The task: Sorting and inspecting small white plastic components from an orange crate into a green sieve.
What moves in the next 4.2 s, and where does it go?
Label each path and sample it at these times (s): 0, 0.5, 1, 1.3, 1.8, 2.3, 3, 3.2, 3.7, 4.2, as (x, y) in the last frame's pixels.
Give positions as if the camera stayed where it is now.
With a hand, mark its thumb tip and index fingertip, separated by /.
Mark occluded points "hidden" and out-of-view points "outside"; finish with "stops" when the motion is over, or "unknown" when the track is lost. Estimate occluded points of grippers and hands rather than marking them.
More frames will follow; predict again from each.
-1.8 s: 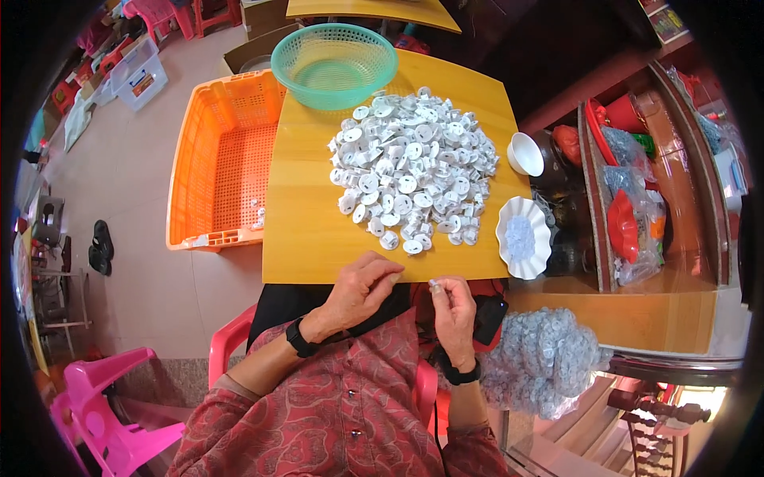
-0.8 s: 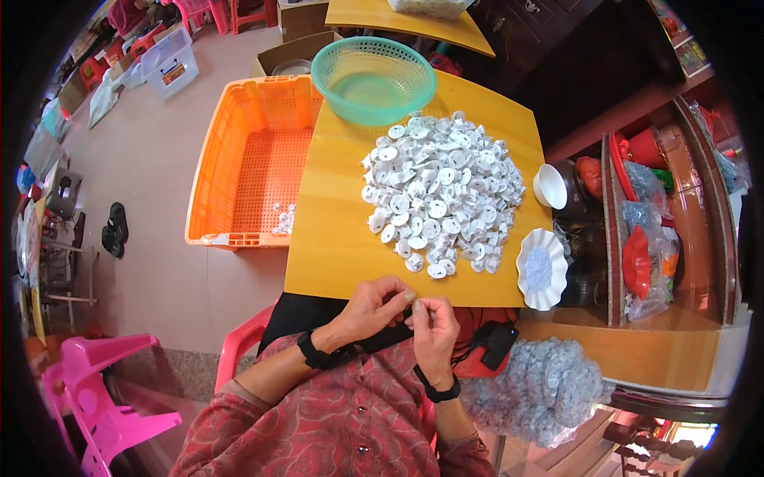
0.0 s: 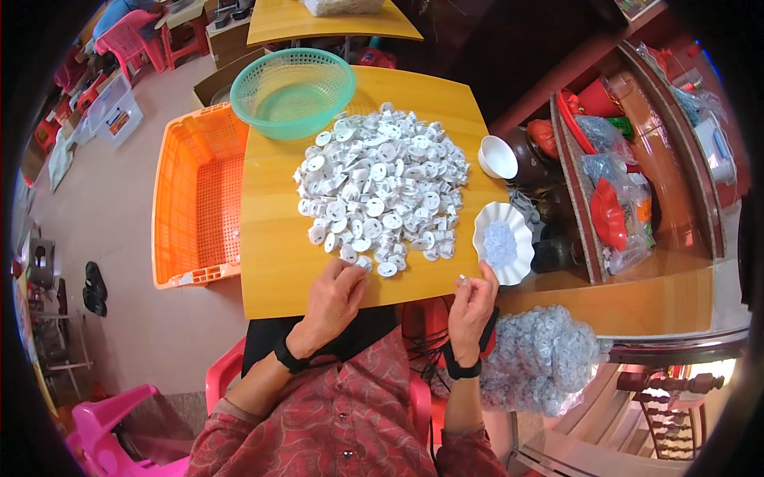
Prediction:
white scalloped dish: (503, 243) (497, 240) (487, 234) stops
round white plastic component: (316, 235) (316, 235) (320, 236) (326, 257) (334, 274) (339, 279) stops
small white plastic pin: (462, 278) (463, 267) (463, 273) (417, 273) (353, 280) (352, 280) hidden hidden hidden hidden
left hand: (361, 279)/(363, 270) (334, 266)/(332, 259) (320, 244)/(315, 232) (326, 255)/(327, 252) (332, 280)/(338, 257) (336, 286)/(344, 262) (340, 288)/(348, 264) (340, 292)/(347, 269) (336, 287)/(343, 264) (339, 293)/(345, 273)
right hand: (465, 281)/(470, 281) (468, 270)/(470, 268) (468, 275)/(472, 273) (424, 277)/(427, 277) (356, 283)/(359, 281) (355, 281)/(358, 279) (353, 284)/(357, 282) (351, 286)/(355, 284) (352, 287)/(355, 281) (354, 288)/(358, 287)

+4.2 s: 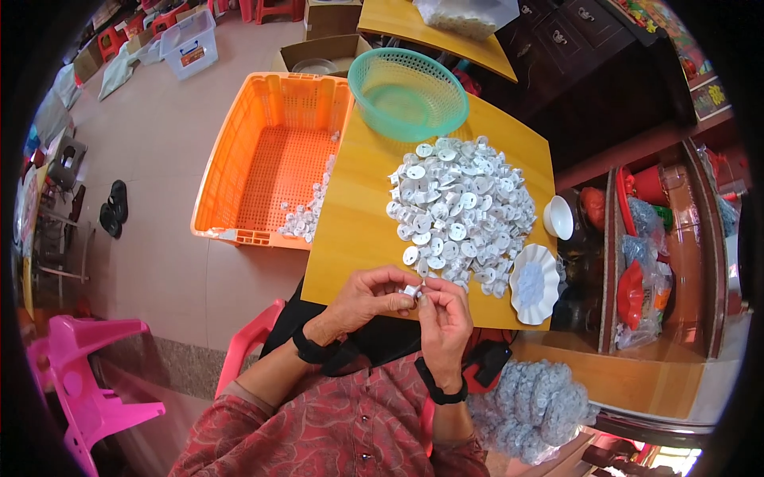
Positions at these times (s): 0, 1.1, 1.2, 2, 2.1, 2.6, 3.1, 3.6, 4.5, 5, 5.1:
round white plastic component: (412, 291) (409, 104) (409, 107) (414, 124) stops
left hand: (408, 299)/(417, 282) (412, 100)/(408, 107) (410, 101)/(404, 106) (399, 223)/(395, 208) (392, 245)/(391, 230) (438, 295)/(454, 274) (425, 280)/(440, 266) (440, 312)/(458, 302) (423, 316)/(440, 305) (413, 303)/(423, 293) (409, 301)/(418, 292)
right hand: (423, 299)/(427, 299) (476, 315)/(478, 314) (483, 315)/(486, 314) (519, 290)/(526, 282) (521, 286)/(529, 279) (523, 281)/(529, 280) (533, 282)/(537, 281) (524, 278)/(533, 272) (526, 285)/(537, 279) stops

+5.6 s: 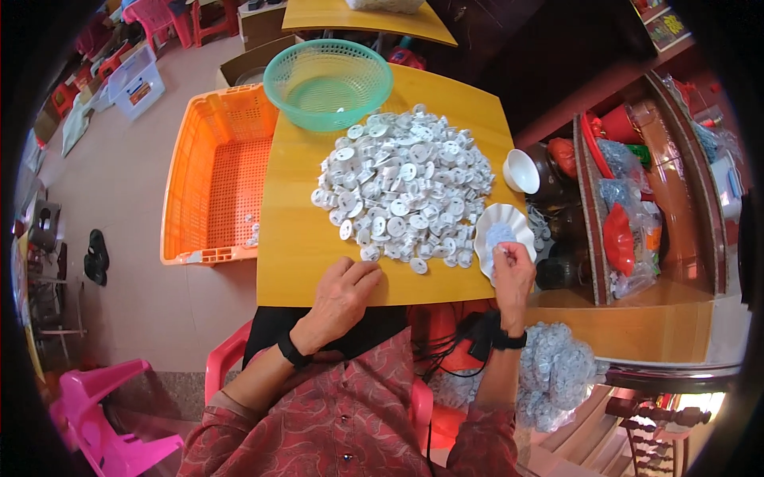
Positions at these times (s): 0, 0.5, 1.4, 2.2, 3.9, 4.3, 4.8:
bunch of small white pins: (500, 249) (385, 281) (402, 285) (406, 287) (414, 285) (413, 290) (401, 289)
left hand: (368, 290)/(380, 274) (373, 309)/(371, 275) (385, 301)/(393, 286) (385, 305)/(392, 294) (396, 305)/(402, 292) (392, 303)/(402, 291) (365, 284)/(372, 274)
right hand: (495, 253)/(498, 251) (387, 282)/(387, 278) (423, 285)/(420, 275) (439, 291)/(439, 283) (439, 300)/(436, 286) (442, 296)/(441, 280) (496, 271)/(501, 263)

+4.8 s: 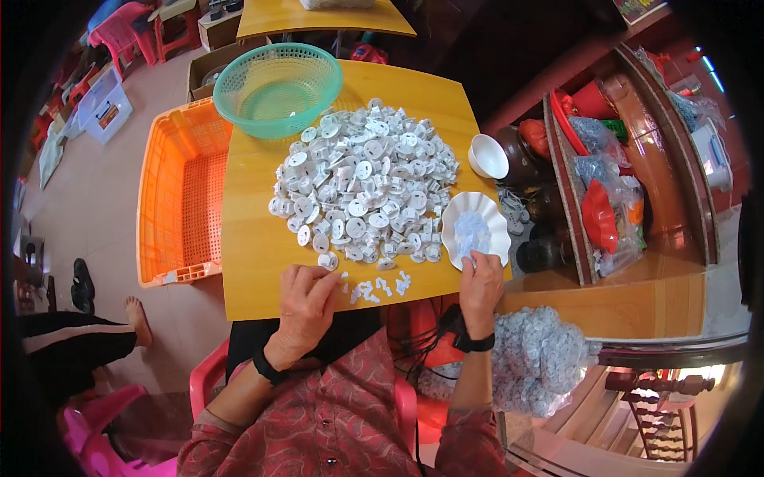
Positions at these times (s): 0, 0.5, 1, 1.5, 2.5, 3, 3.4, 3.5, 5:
round white plastic component: (327, 261) (327, 261) (327, 261) (327, 261) (327, 261) (327, 261) (334, 260) (334, 261) (303, 265)
bunch of small white pins: hidden (470, 239) (469, 251) (402, 284) (388, 290) stops
left hand: (331, 287)/(337, 277) (311, 280)/(312, 272) (311, 280)/(310, 273) (311, 281)/(311, 274) (312, 283)/(312, 274) (315, 279)/(315, 270) (330, 269)/(331, 255) (330, 268)/(329, 255) (285, 265)/(302, 251)
right hand: (470, 260)/(475, 251) (469, 242)/(474, 239) (473, 254)/(475, 251) (427, 282)/(425, 271) (430, 288)/(426, 281) (424, 288)/(421, 280) (382, 291)/(381, 283) (365, 290)/(363, 283) (326, 313)/(325, 308)

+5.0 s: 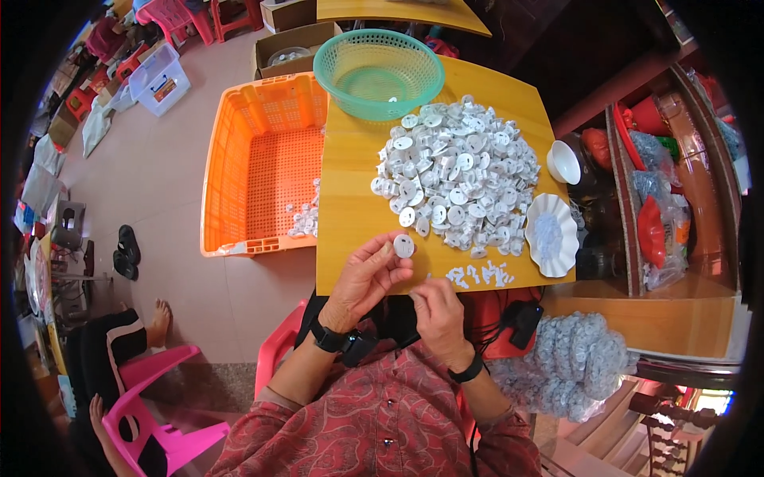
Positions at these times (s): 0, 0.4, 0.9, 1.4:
round white plastic component: (403, 246) (410, 256) (413, 259) (415, 261)
left hand: (385, 244)/(400, 232) (394, 255)/(409, 243) (398, 259)/(411, 245) (403, 265)/(413, 246)
right hand: (416, 295)/(417, 289) (435, 275)/(432, 266) (437, 275)/(445, 259) (434, 273)/(443, 259)

